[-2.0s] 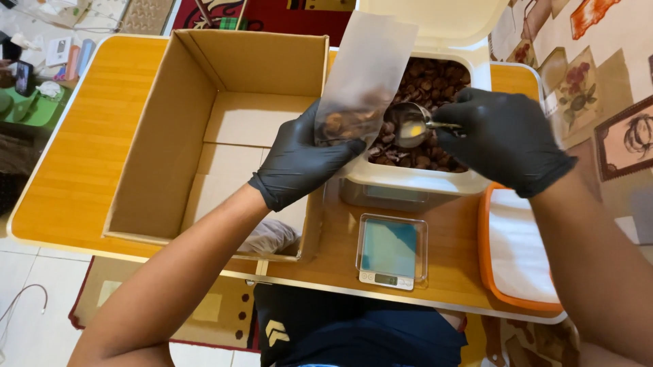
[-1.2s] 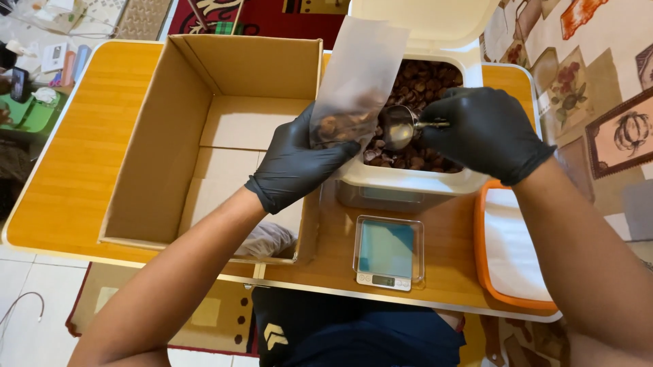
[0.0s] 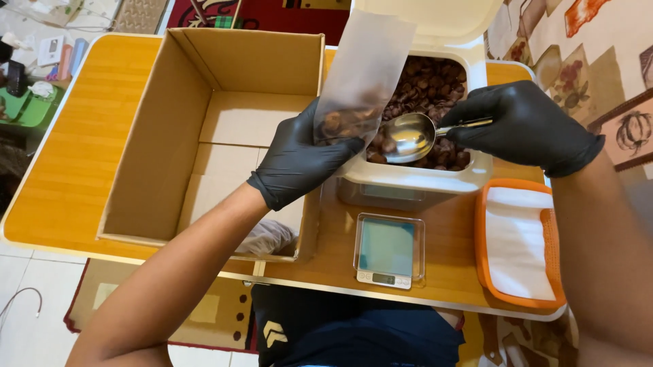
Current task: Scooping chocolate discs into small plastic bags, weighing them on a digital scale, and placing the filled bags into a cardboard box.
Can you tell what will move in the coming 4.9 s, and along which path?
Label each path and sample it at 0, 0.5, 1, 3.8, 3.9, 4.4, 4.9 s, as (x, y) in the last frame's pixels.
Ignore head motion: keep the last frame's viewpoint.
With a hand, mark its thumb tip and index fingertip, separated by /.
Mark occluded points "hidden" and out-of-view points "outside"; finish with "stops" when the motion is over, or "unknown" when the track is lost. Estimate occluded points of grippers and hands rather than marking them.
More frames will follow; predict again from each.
translucent plastic bag of chocolate discs: (361, 86) (364, 85) (366, 89) (366, 98) (377, 106) stops
metal scoop: (420, 136) (425, 135) (415, 135) (498, 53) (459, 90) (458, 96) (458, 103)
left hand: (369, 137)/(368, 109) (369, 138)/(368, 108) (369, 140)/(368, 113) (360, 159)/(358, 116) (362, 168)/(363, 124) (364, 164)/(364, 127) (365, 161)/(365, 124)
right hand: (453, 137)/(445, 122) (455, 143)/(450, 126) (436, 147)/(433, 131) (528, 77)/(514, 56) (502, 92)/(491, 85) (478, 115)/(485, 115) (480, 88)/(481, 73)

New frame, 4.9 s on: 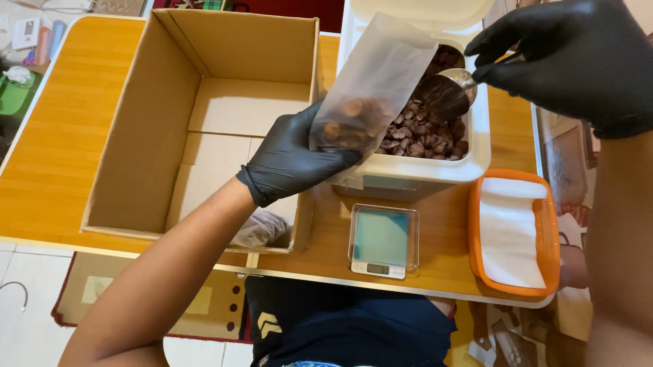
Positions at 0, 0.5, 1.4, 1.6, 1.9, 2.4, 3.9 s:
metal scoop: (454, 90) (445, 89) (444, 53) (440, 49) (456, 38) (449, 49) (446, 127)
right hand: (477, 74)/(479, 57) (468, 74)/(468, 66) (439, 40)/(456, 62) (444, 41)/(464, 60) (446, 23)/(463, 53) (440, 33)/(454, 59) (469, 66)/(467, 73)

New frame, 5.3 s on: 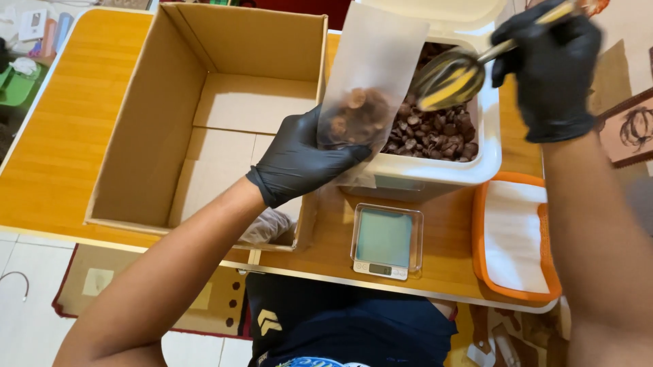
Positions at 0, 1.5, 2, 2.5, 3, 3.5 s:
translucent plastic bag of chocolate discs: (370, 87) (371, 83) (372, 86) (374, 87) (368, 82) (368, 71)
metal scoop: (459, 75) (440, 100) (411, 116) (403, 119) (415, 111) (453, 90)
right hand: (512, 21)/(512, 36) (477, 101)/(472, 94) (436, 120)/(433, 111) (425, 123)/(425, 118) (444, 118)/(440, 109) (506, 105)/(498, 88)

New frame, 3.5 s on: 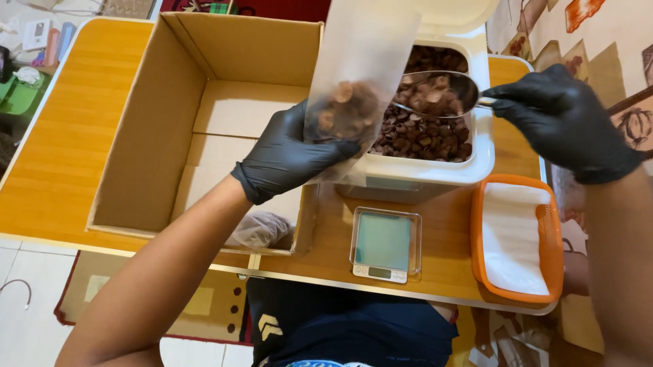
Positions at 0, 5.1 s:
translucent plastic bag of chocolate discs: (360, 80) (346, 151)
metal scoop: (446, 96) (514, 66)
left hand: (360, 146)/(359, 119) (351, 187)/(343, 139)
right hand: (498, 110)/(490, 93) (555, 60)/(548, 56)

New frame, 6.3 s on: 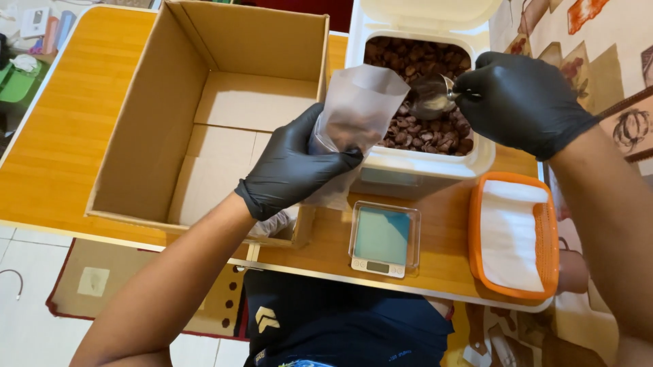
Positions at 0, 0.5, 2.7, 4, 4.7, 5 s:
translucent plastic bag of chocolate discs: (354, 124) (359, 125) (385, 157) (413, 215) (427, 221) (432, 208)
metal scoop: (436, 97) (423, 100) (505, 57) (430, 112) stops
left hand: (360, 148)/(357, 121) (366, 147)/(364, 121) (383, 199)/(386, 131) (414, 246)/(407, 192) (429, 269)/(419, 207) (421, 263)/(418, 212)
right hand: (464, 91)/(461, 96) (447, 103)/(446, 98) (579, 73)/(575, 58) (455, 241)/(442, 214) (464, 232)/(480, 218) (499, 234)/(557, 188)

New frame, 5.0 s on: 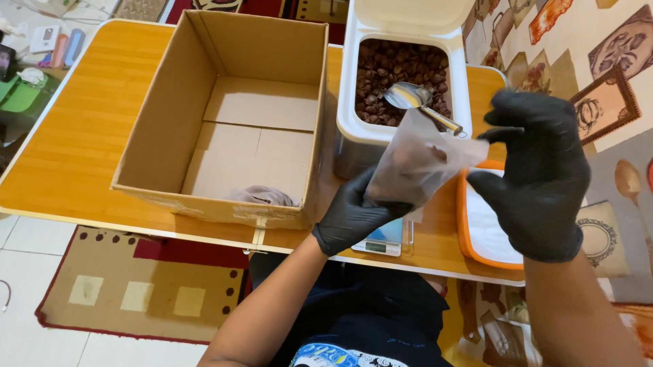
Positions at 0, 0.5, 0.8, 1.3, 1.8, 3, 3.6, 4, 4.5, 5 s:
translucent plastic bag of chocolate discs: (418, 163) (436, 175) (421, 176) (421, 185) (423, 187) (401, 182) (385, 176) (388, 174) (393, 173) (404, 186)
left hand: (411, 208)/(407, 170) (416, 225)/(415, 192) (418, 220)/(414, 183) (423, 239)/(416, 176) (413, 212)/(425, 180) (397, 210)/(392, 167) (400, 213)/(386, 179) (409, 211)/(394, 179) (406, 209)/(391, 175) (410, 225)/(401, 185)
right hand: (469, 164)/(504, 110) (426, 190)/(449, 159) (412, 207)/(432, 166) (413, 199)/(425, 165) (418, 208)/(435, 178) (413, 203)/(416, 203) (426, 205)/(435, 195) (426, 228)/(420, 243) (403, 226)/(402, 213) (395, 224)/(410, 196)

